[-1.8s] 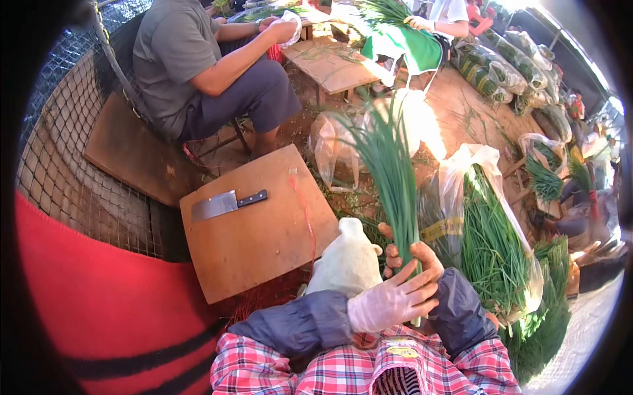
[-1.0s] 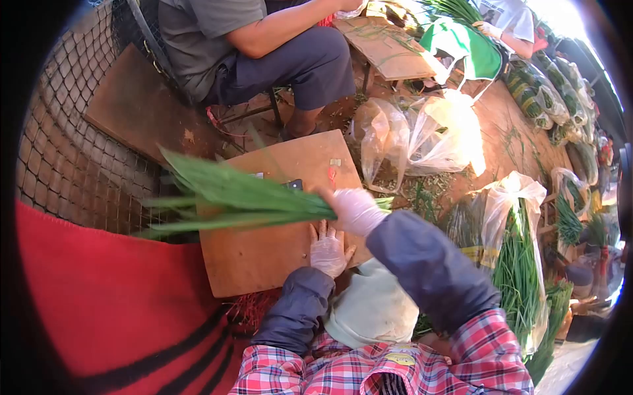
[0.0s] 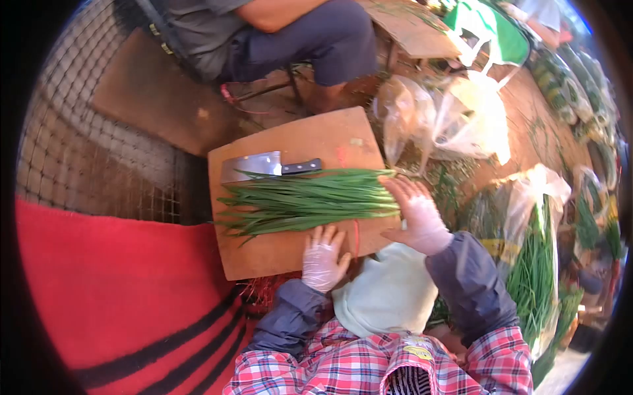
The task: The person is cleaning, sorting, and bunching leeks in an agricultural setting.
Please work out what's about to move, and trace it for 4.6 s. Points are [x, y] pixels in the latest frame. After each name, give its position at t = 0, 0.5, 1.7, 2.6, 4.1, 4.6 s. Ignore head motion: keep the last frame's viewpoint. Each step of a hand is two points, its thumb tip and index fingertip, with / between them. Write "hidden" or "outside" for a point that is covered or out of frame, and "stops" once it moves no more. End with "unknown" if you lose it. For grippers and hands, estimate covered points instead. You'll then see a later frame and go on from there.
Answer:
bunch of leeks: hidden hidden [535, 292] [549, 301] [546, 326] [601, 266]
left hand: [346, 255]/[341, 233] [375, 249]/[382, 227] [507, 344]/[523, 336] [535, 330]/[533, 329] [542, 336]/[541, 338] [579, 306]/[581, 280]
right hand: [385, 231]/[384, 179] [538, 360]/[556, 355] [521, 337]/[544, 319] [526, 352]/[544, 336] [513, 343]/[533, 329] [534, 350]/[543, 334]

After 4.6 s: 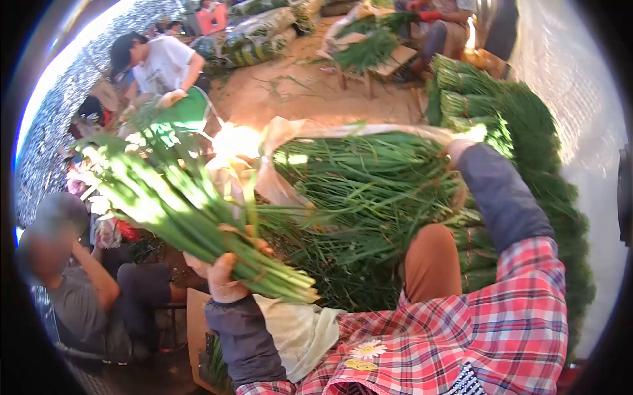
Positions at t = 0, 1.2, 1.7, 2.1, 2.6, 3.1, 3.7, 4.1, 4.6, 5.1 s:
bunch of leeks: [198, 222] [276, 113] [269, 306] [280, 288] [292, 298] [280, 289] [277, 291] [246, 339] [272, 301] [276, 302]
left hand: [233, 256]/[238, 223] [332, 250]/[347, 247] [275, 306]/[280, 276] [298, 307]/[273, 286] [303, 338]/[293, 317] [308, 340]/[267, 310] [279, 334]/[288, 320] [281, 383]/[286, 349] [302, 332]/[278, 310] [308, 338]/[303, 320]
right hand: [451, 169]/[435, 153] [294, 177]/[290, 146] [334, 358]/[289, 367] [287, 307]/[271, 289] [316, 301]/[296, 278] [280, 298]/[269, 300] [289, 304]/[280, 300] [317, 292]/[307, 286] [290, 261]/[263, 273] [295, 264]/[274, 280]

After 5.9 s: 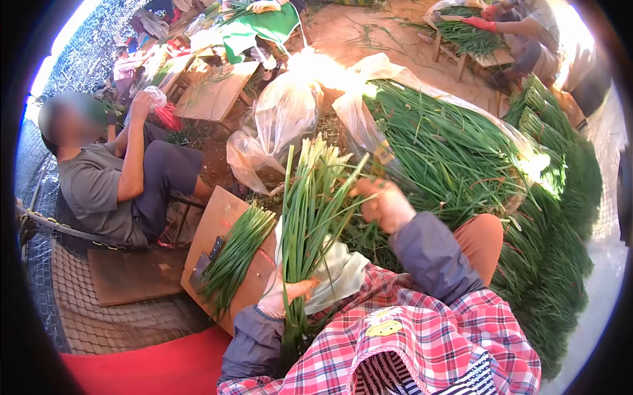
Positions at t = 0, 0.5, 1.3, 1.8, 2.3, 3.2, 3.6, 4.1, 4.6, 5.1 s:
bunch of leeks: [305, 232] [306, 230] [292, 243] [295, 244] [287, 268] [304, 258] [304, 259] [309, 265] [306, 263] [269, 254]
left hand: [315, 283]/[311, 263] [306, 282]/[297, 261] [297, 299]/[294, 282] [298, 304]/[299, 287] [283, 323]/[287, 313] [291, 310]/[286, 286] [293, 306]/[287, 282] [298, 309]/[293, 286] [292, 306]/[282, 280] [272, 311]/[271, 287]
right hand: [359, 181]/[355, 190] [341, 216]/[353, 187] [348, 187]/[346, 167] [333, 218]/[328, 211] [357, 187]/[361, 176] [367, 170]/[366, 170] [329, 226]/[321, 186] [342, 238]/[328, 216] [353, 207]/[351, 202] [363, 186]/[366, 181]

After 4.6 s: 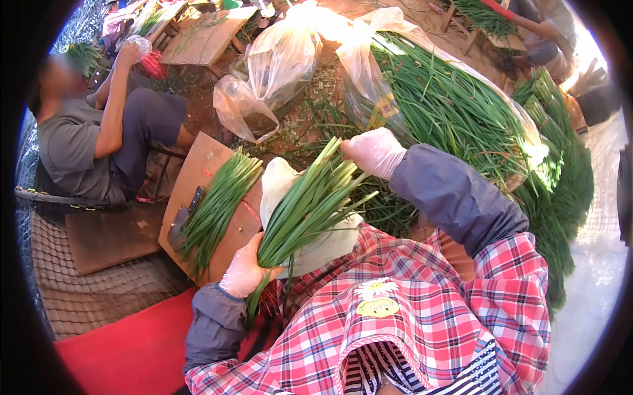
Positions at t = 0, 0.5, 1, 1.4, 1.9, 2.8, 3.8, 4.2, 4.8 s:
bunch of leeks: [297, 217] [255, 206] [272, 204] [266, 213] [277, 211] [280, 194] [274, 184] [296, 176] [292, 181]
left hand: [279, 268]/[268, 237] [256, 274]/[255, 245] [277, 264]/[275, 243] [263, 282]/[264, 258] [272, 275]/[273, 253] [291, 243]/[286, 225] [288, 227]/[285, 205] [313, 234]/[305, 209] [302, 235]/[300, 212]
right hand: [355, 157]/[351, 151] [368, 135]/[370, 131] [329, 161]/[327, 160] [388, 125]/[389, 119] [331, 142]/[333, 137] [330, 214]/[320, 211] [400, 179]/[393, 172] [316, 181]/[318, 180] [472, 111]/[465, 118]

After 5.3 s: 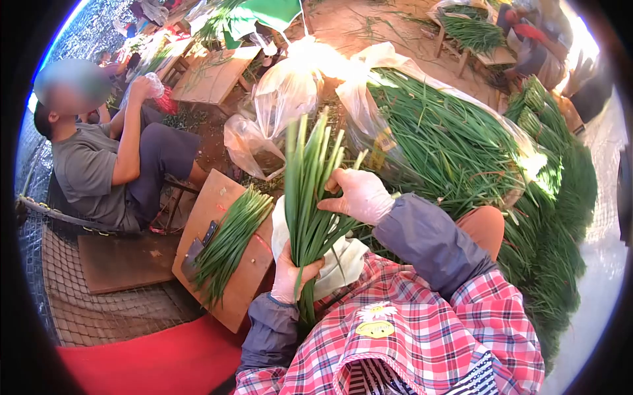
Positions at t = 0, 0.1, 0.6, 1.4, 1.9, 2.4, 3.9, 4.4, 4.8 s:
bunch of leeks: [309, 209] [307, 212] [310, 206] [321, 217] [322, 224] [298, 240] [311, 230] [306, 237] [313, 226]
left hand: [324, 261]/[314, 240] [323, 263]/[315, 243] [320, 255]/[309, 234] [325, 268]/[319, 245] [315, 268]/[304, 243] [296, 287]/[291, 265] [319, 291]/[324, 275] [313, 293]/[317, 278] [320, 287]/[326, 272]
right hand: [323, 206]/[334, 186] [317, 217]/[330, 192] [331, 237]/[332, 241] [355, 179]/[354, 182] [361, 199]/[370, 200] [398, 166]/[403, 170] [367, 175]/[361, 145] [402, 131]/[392, 124] [341, 201]/[341, 192]

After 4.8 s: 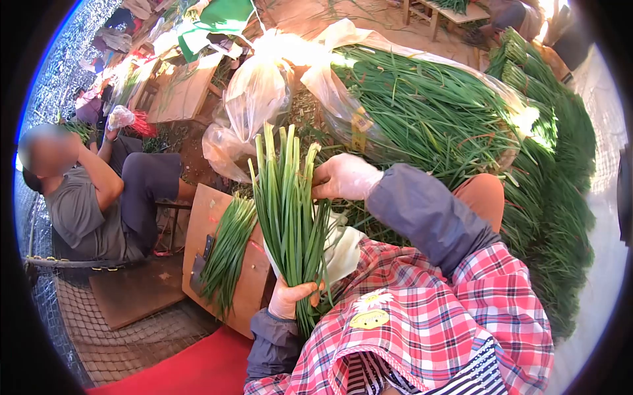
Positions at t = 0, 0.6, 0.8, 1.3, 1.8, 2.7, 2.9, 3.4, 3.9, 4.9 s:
bunch of leeks: [294, 227] [284, 240] [291, 233] [287, 233] [276, 233] [273, 232] [303, 208] [313, 197] [319, 204] [303, 239]
left hand: [311, 288]/[316, 271] [298, 293]/[306, 277] [305, 290]/[312, 275] [304, 282]/[309, 268] [290, 281]/[298, 270] [294, 284]/[297, 268] [317, 263]/[294, 235] [327, 268]/[300, 227] [347, 255]/[331, 228] [302, 285]/[284, 260]
right hand: [314, 198]/[316, 187] [332, 149]/[333, 147] [311, 195]/[313, 187] [324, 178]/[327, 167] [362, 200]/[366, 200] [349, 213]/[350, 179] [345, 197]/[302, 186] [315, 204]/[296, 193] [314, 216]/[298, 208] [370, 139]/[377, 139]

